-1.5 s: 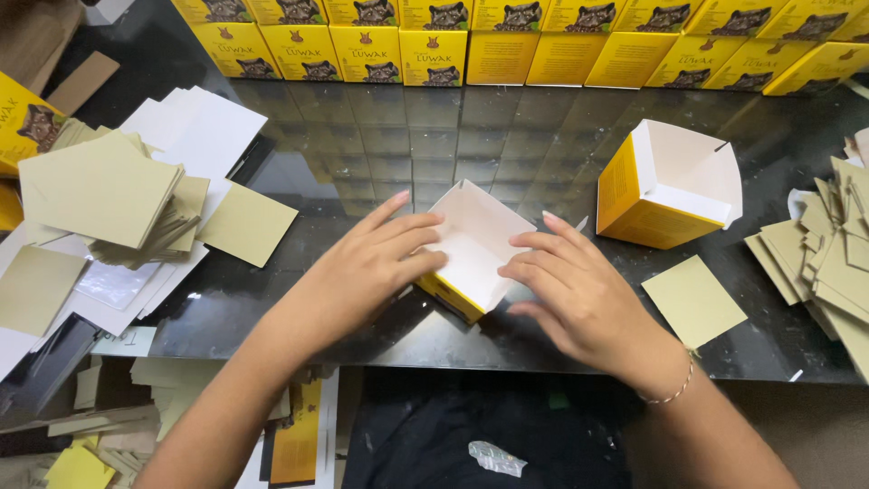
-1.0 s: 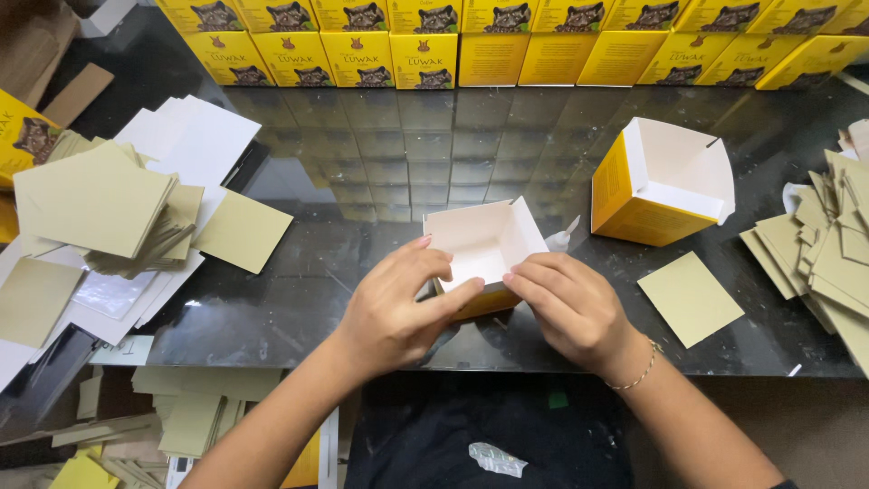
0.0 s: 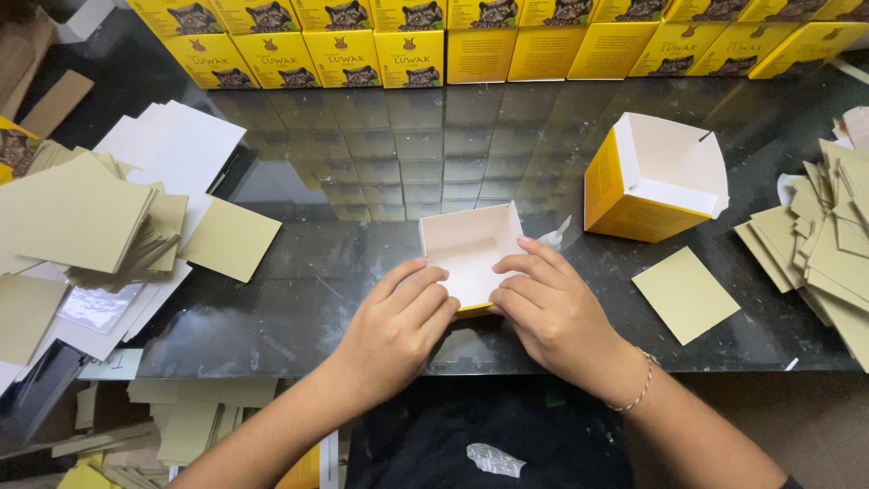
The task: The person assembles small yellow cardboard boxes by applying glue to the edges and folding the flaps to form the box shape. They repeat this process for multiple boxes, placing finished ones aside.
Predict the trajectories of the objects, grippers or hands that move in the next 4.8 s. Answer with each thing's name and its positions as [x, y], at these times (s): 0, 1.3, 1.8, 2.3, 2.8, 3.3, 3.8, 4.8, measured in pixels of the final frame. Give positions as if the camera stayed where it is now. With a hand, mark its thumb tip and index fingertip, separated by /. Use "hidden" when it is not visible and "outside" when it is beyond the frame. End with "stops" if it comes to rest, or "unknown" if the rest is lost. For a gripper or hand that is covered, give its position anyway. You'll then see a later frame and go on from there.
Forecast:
yellow cardboard box: [471, 258] [467, 252] [467, 246] [477, 235] [475, 233] [465, 264] [440, 278] [396, 315]
left hand: [459, 303]/[450, 306] [452, 298]/[451, 283] [420, 271]/[425, 269] [454, 276]/[450, 276] [467, 274]/[459, 264] [473, 387]/[468, 286] [435, 330]/[430, 277] [353, 380]/[318, 275]
right hand: [483, 302]/[492, 299] [487, 291]/[491, 279] [486, 308]/[486, 276] [532, 250]/[515, 246] [486, 268]/[491, 257] [486, 303]/[466, 291] [493, 309]/[470, 316] [485, 319]/[458, 301]

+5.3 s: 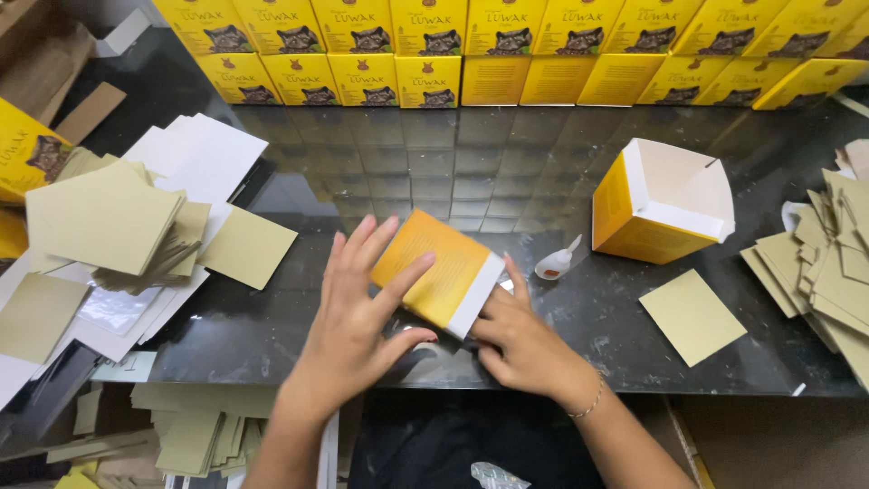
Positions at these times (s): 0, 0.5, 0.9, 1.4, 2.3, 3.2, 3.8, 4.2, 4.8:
yellow cardboard box: [437, 274] [445, 300] [448, 299] stops
beige cardboard square: [693, 316] [696, 306] [658, 354] [499, 333] hidden hidden hidden hidden hidden
small glue bottle: [554, 264] [554, 264] [554, 264] [554, 264] [554, 264] [554, 264] [554, 264] [578, 296] [516, 352]
left hand: [438, 331]/[430, 258] [424, 368]/[455, 241] [431, 363]/[453, 250] [432, 358]/[457, 246] [438, 350]/[466, 254] [438, 344]/[464, 253] [434, 348]/[465, 253] [434, 346]/[463, 252] [437, 340]/[464, 253]
right hand: [487, 344]/[465, 344] [666, 320]/[724, 288] [677, 362]/[699, 356] [500, 316]/[503, 305] [481, 333]/[490, 337] [488, 316]/[490, 332] [557, 283]/[593, 238] [571, 307]/[564, 278] [514, 358]/[516, 343]

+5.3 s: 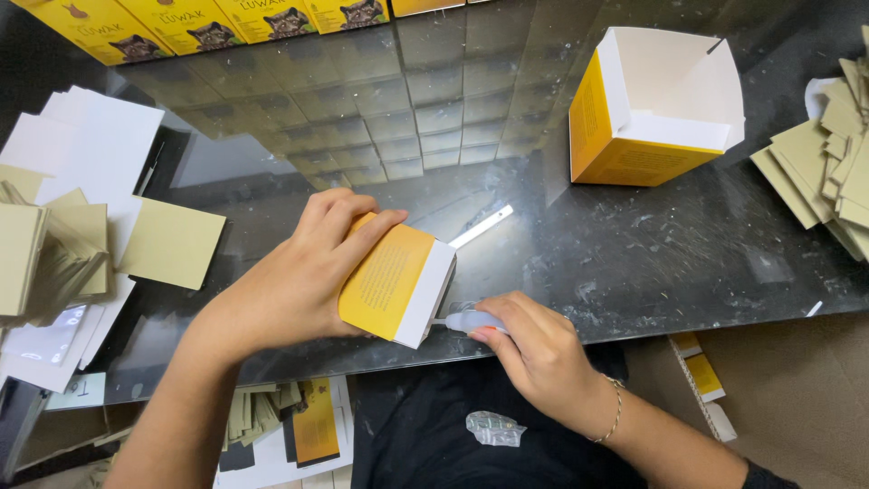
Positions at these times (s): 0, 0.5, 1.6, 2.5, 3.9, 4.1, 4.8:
small glue bottle: [474, 322] [490, 280] [499, 313] [552, 211] stops
right hand: [479, 328]/[478, 311] [493, 287]/[497, 275] [500, 322]/[504, 307] [521, 292]/[513, 282] [420, 290]/[421, 288] [419, 287]/[421, 282] [435, 303]/[437, 293]

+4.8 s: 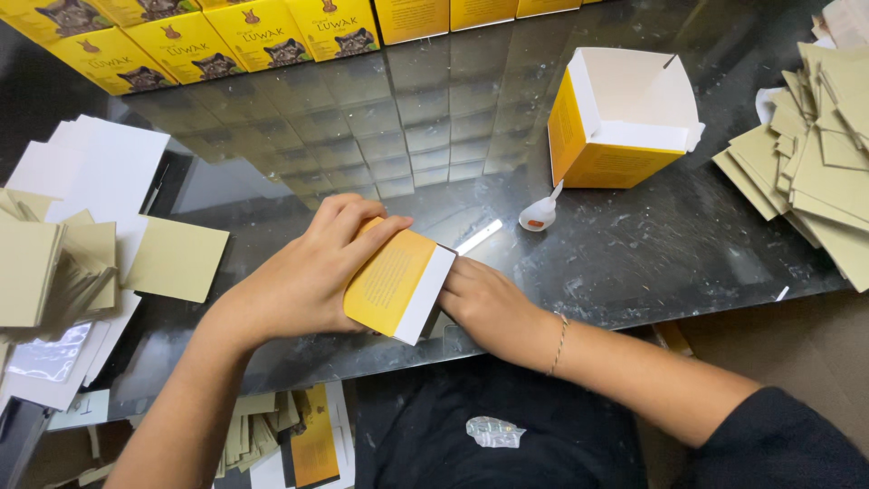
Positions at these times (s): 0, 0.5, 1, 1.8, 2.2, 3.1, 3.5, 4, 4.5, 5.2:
yellow cardboard box: [399, 283] [399, 280] [396, 273] [402, 267] [401, 269] [381, 290] [367, 287] stops
beige cardboard square: [847, 92] [847, 92] [847, 92] [847, 92] outside [477, 300] [458, 278] [459, 277] [460, 296] hidden
left hand: [390, 317]/[410, 226] [388, 304]/[406, 223] [375, 329]/[408, 204] [389, 333]/[410, 216] [380, 332]/[405, 211] [355, 344]/[405, 237] [348, 343]/[382, 231] [345, 339]/[381, 231] [354, 338]/[380, 231] [362, 336]/[385, 233]
right hand: [434, 305]/[435, 295] [442, 330]/[418, 322] [426, 308]/[422, 295] [699, 187]/[688, 186] [864, 126]/outside [486, 378]/[469, 310] [482, 315]/[491, 235] [481, 324]/[493, 245] [503, 285]/[501, 280] [417, 279]/[402, 261]

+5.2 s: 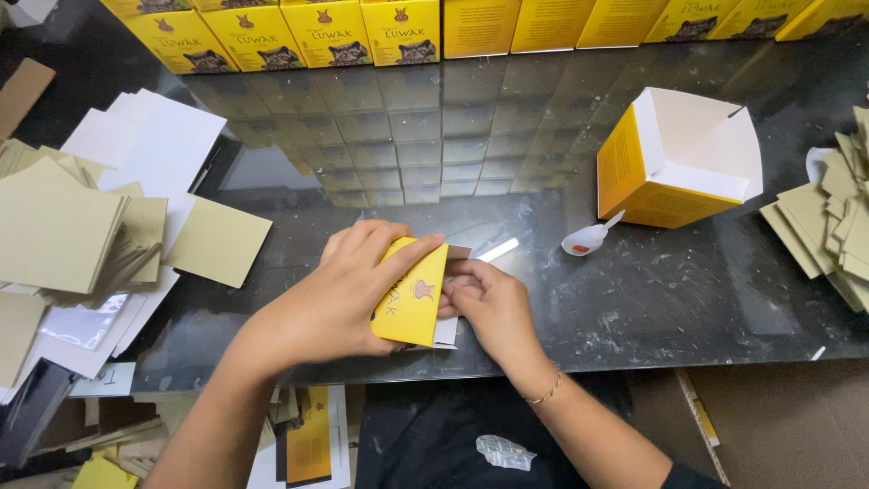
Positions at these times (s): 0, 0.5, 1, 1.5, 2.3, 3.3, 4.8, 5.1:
small glue bottle: [585, 239] [585, 239] [585, 239] [585, 239] [585, 239] [585, 239] [575, 311] [519, 343]
left hand: [400, 342]/[440, 244] [398, 342]/[440, 246] [398, 342]/[440, 248] [398, 344]/[440, 248] [401, 336]/[442, 245] [425, 332]/[459, 241] [408, 329]/[465, 255] [409, 331]/[464, 255]
right hand: [453, 291]/[440, 271] [459, 318]/[443, 283] [426, 304]/[422, 294] [440, 290]/[432, 280] [461, 317]/[439, 293] [480, 366]/[454, 331] [574, 325]/[569, 297] [531, 351]/[522, 333]

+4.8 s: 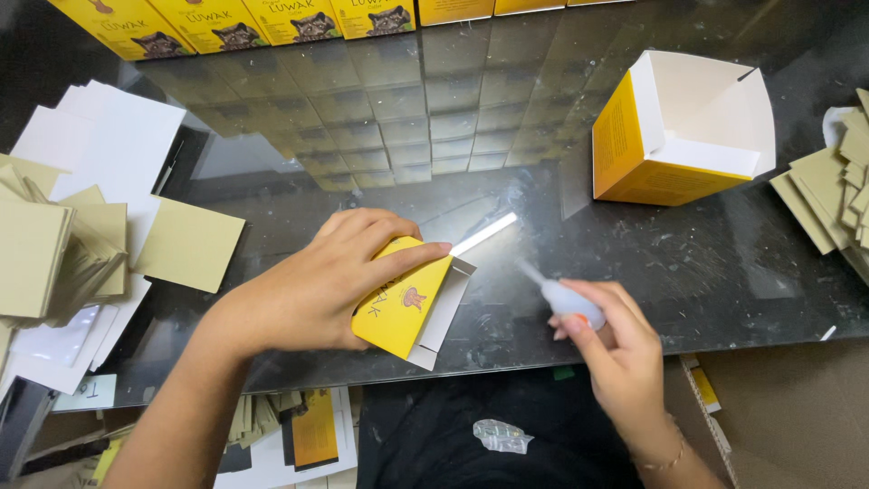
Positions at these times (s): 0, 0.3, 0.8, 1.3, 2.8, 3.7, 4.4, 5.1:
small glue bottle: [569, 302] [510, 338] [480, 343] [493, 317] [588, 250] [569, 225] stops
right hand: [568, 317]/[563, 287] [523, 347]/[514, 328] [498, 351]/[488, 332] [512, 326]/[502, 309] [573, 269]/[578, 237] [460, 318]/[448, 304] [435, 309]/[433, 306] [446, 295]/[444, 297]

